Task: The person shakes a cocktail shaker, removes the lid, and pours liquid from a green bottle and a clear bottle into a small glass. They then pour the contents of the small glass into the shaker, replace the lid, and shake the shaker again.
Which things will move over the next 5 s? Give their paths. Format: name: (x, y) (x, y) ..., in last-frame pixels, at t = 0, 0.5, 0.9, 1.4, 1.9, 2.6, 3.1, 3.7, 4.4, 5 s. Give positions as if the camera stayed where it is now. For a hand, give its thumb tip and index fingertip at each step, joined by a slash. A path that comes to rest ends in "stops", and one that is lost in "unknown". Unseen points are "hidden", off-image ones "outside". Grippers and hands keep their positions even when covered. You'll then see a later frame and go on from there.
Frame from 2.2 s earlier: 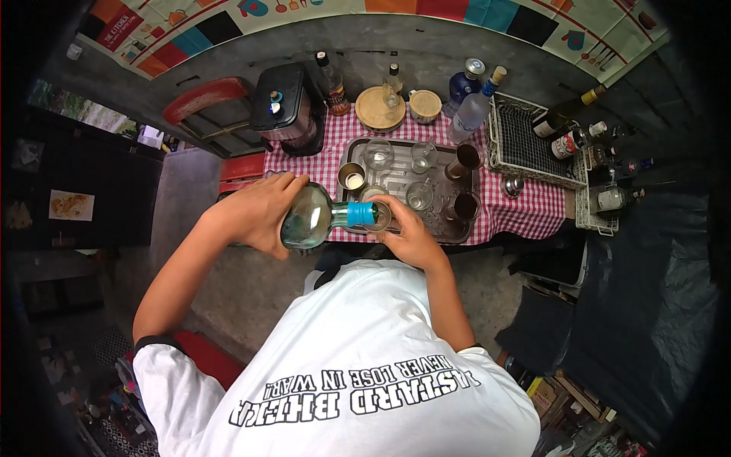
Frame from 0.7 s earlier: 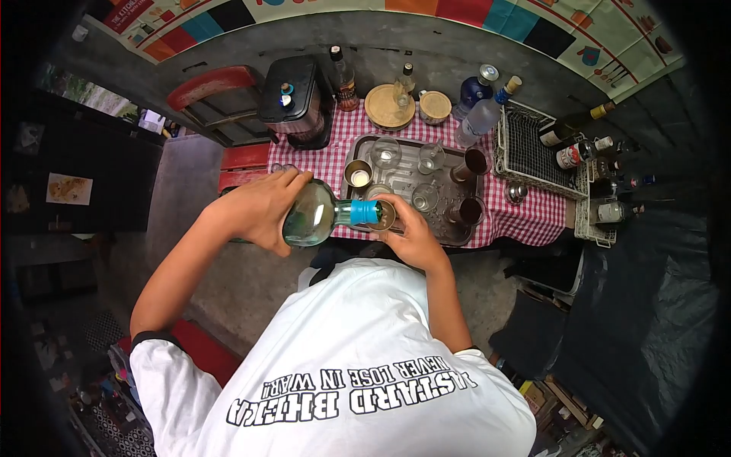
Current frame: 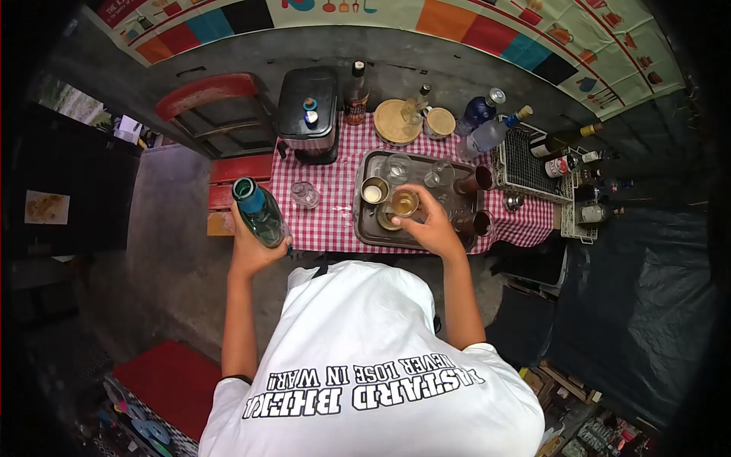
green bottle with blue neck: (262, 216) (268, 200) (276, 191) (279, 199) (276, 206) (271, 205) (295, 216) (358, 234) (368, 242) (365, 244)
small clear shot glass: (404, 203) (391, 193) (389, 189) (387, 182) (387, 186) (378, 215) (374, 194) (428, 232) (437, 242) (434, 242)
left hand: (288, 242)/(247, 193) (286, 216)/(252, 183) (293, 207)/(263, 175) (295, 213)/(267, 182) (293, 218)/(266, 189) (291, 220)/(257, 190) (312, 247)/(286, 186) (349, 274)/(353, 196) (347, 281)/(368, 202) (343, 280)/(366, 201)
right hand: (392, 222)/(397, 191) (382, 206)/(389, 184) (386, 203)/(394, 182) (389, 198)/(395, 176) (385, 200)/(390, 182) (371, 224)/(381, 204) (366, 214)/(372, 175) (417, 259)/(421, 211) (429, 263)/(432, 225) (425, 263)/(426, 226)

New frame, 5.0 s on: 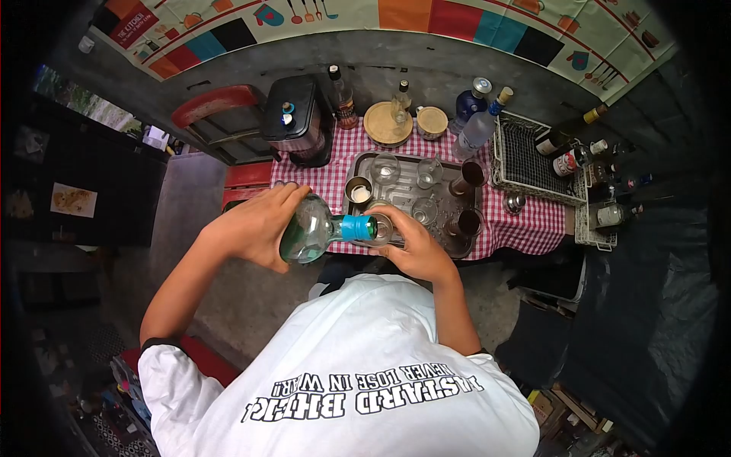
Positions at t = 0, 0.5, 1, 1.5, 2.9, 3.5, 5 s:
green bottle with blue neck: (305, 228) (303, 228) (307, 230) (310, 230) (307, 229) (308, 229) (240, 193)
small clear shot glass: (379, 230) (379, 229) (383, 231) (386, 233) (384, 232) (385, 232) (364, 197)
left hand: (284, 262)/(306, 187) (279, 261)/(303, 186) (283, 262)/(307, 187) (286, 264)/(313, 188) (282, 263)/(308, 187) (283, 262)/(309, 189) (257, 212)/(224, 168)
right hand: (370, 252)/(369, 213) (371, 250)/(369, 212) (373, 251)/(371, 214) (377, 253)/(376, 216) (373, 252)/(374, 215) (374, 253)/(374, 215) (352, 214)/(361, 185)

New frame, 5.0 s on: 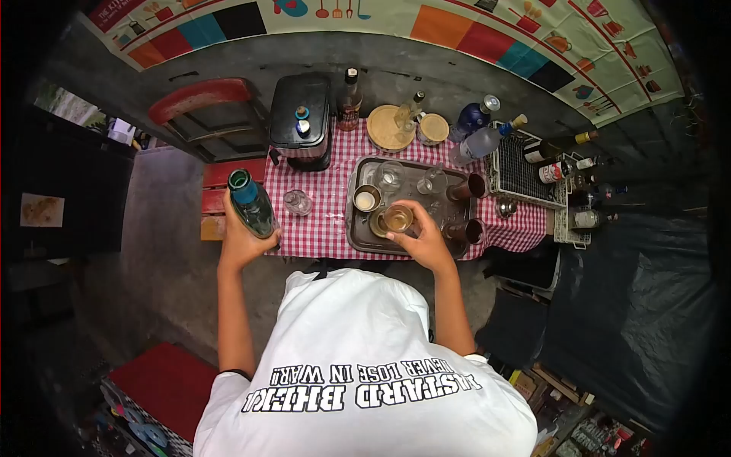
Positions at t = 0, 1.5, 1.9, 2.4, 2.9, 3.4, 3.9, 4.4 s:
green bottle with blue neck: (255, 210) (265, 172) (263, 174) (265, 174) (261, 175) (270, 172) stops
small clear shot glass: (399, 218) (377, 200) (376, 196) (372, 196) (374, 197) (380, 198) (394, 215) (402, 218)
left hand: (278, 233)/(236, 183) (292, 188)/(262, 156) (290, 192)/(259, 158) (290, 192)/(256, 156) (282, 193)/(253, 156) (294, 215)/(281, 198) (299, 202)/(285, 199) (300, 208)/(293, 197)
right hand: (387, 235)/(394, 205) (373, 210)/(385, 196) (370, 206)/(382, 192) (365, 204)/(379, 186) (367, 205)/(380, 188) (369, 206)/(378, 187) (382, 222)/(389, 204) (393, 227)/(396, 208)

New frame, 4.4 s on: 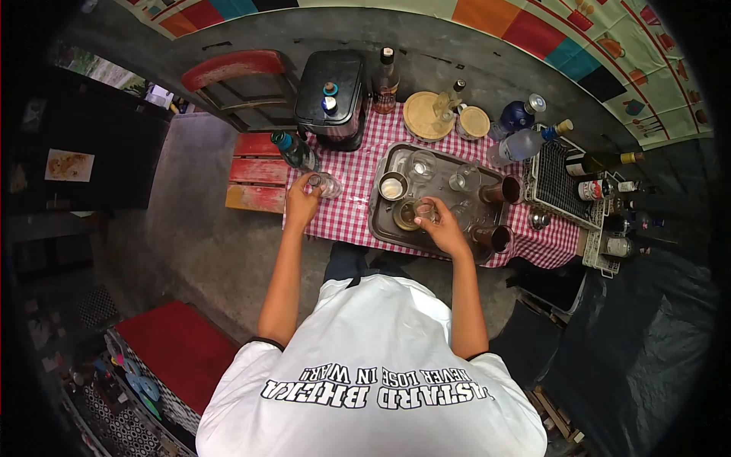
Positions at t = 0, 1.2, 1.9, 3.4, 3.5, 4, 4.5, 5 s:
small clear shot glass: (426, 213) (410, 221) (373, 180) (436, 232) (438, 237) (454, 254) (460, 259) (455, 254)
clear vodka bottle with blue label: (323, 184) (322, 193) (282, 196) (360, 213) (368, 221) (384, 239) (394, 246) (391, 243)
left hand: (321, 187)/(315, 175) (333, 195)/(317, 185) (264, 197)/(290, 151) (351, 248)/(374, 193) (358, 253)/(381, 198) (373, 270)/(393, 216) (382, 280)/(403, 224) (375, 275)/(392, 220)
right hand: (415, 220)/(422, 201) (399, 234)/(404, 209) (358, 206)/(363, 159) (419, 261)/(430, 211) (423, 265)/(435, 215) (437, 278)/(451, 232) (442, 282)/(456, 237) (436, 276)/(448, 234)

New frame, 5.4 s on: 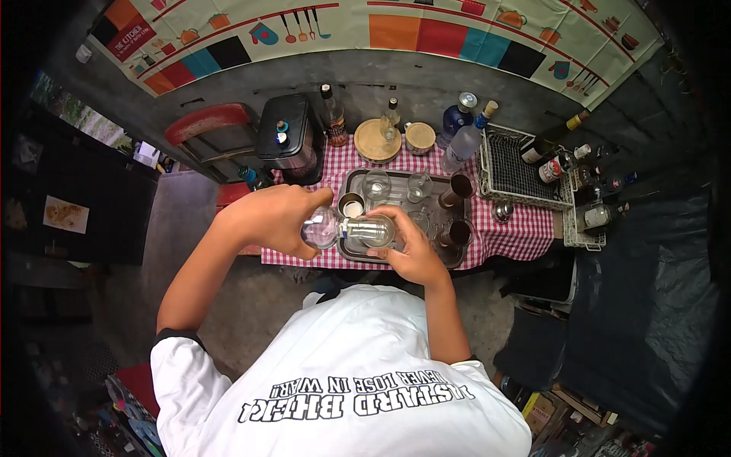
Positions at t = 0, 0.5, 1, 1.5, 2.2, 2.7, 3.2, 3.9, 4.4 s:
small clear shot glass: (380, 231) (374, 232) (376, 234) (375, 234) (372, 233) (369, 230) (351, 212) (334, 211) (355, 212)
clear vodka bottle with blue label: (320, 227) (318, 229) (321, 230) (320, 230) (317, 228) (314, 226) (294, 215) (280, 224) (292, 220)
left hand: (308, 252)/(318, 208) (305, 252)/(316, 209) (308, 252)/(317, 210) (306, 254)/(317, 210) (303, 252)/(314, 210) (300, 248)/(310, 207) (299, 240)/(300, 196) (289, 238)/(281, 212) (299, 230)/(291, 205)
right hand: (367, 252)/(370, 214) (362, 251)/(364, 217) (365, 252)/(366, 218) (362, 254)/(365, 218) (361, 252)/(362, 218) (356, 250)/(359, 215) (338, 233)/(342, 196) (321, 224)/(333, 197) (344, 220)/(358, 200)

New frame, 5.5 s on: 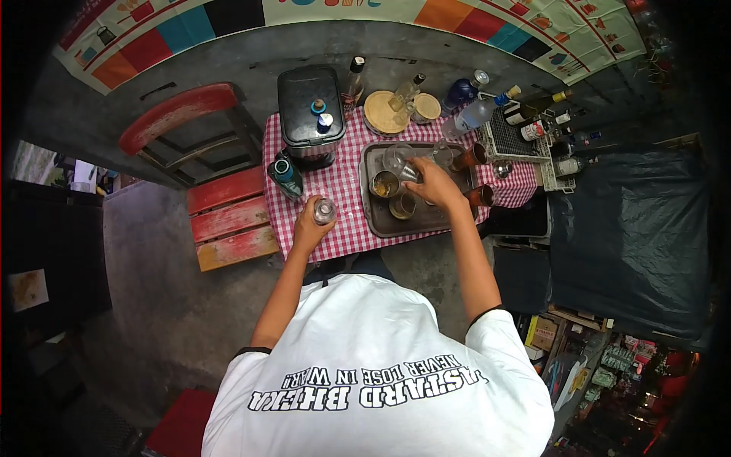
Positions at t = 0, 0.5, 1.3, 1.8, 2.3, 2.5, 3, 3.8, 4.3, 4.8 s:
small clear shot glass: (409, 173) (398, 209) (432, 206) (481, 215) (478, 224) (473, 226) (449, 224) (387, 222) (367, 225) (360, 226)
clear vodka bottle with blue label: (323, 211) (324, 211) (388, 208) (438, 225) (431, 238) (428, 242) (401, 238) (337, 232) (313, 234) (305, 236)
left hand: (335, 220)/(318, 196) (336, 220)/(318, 197) (401, 216)/(374, 189) (451, 245)/(437, 205) (437, 261)/(430, 215) (430, 265)/(428, 221) (397, 265)/(398, 219) (331, 258)/(332, 217) (306, 259)/(305, 219) (296, 262)/(298, 221)
right hand: (405, 185)/(409, 160) (387, 217)/(398, 196) (426, 222)/(428, 190) (477, 235)/(475, 193) (475, 246)/(474, 208) (471, 246)/(469, 210) (447, 244)/(442, 207) (382, 242)/(378, 207) (362, 246)/(357, 209) (355, 247)/(351, 210)

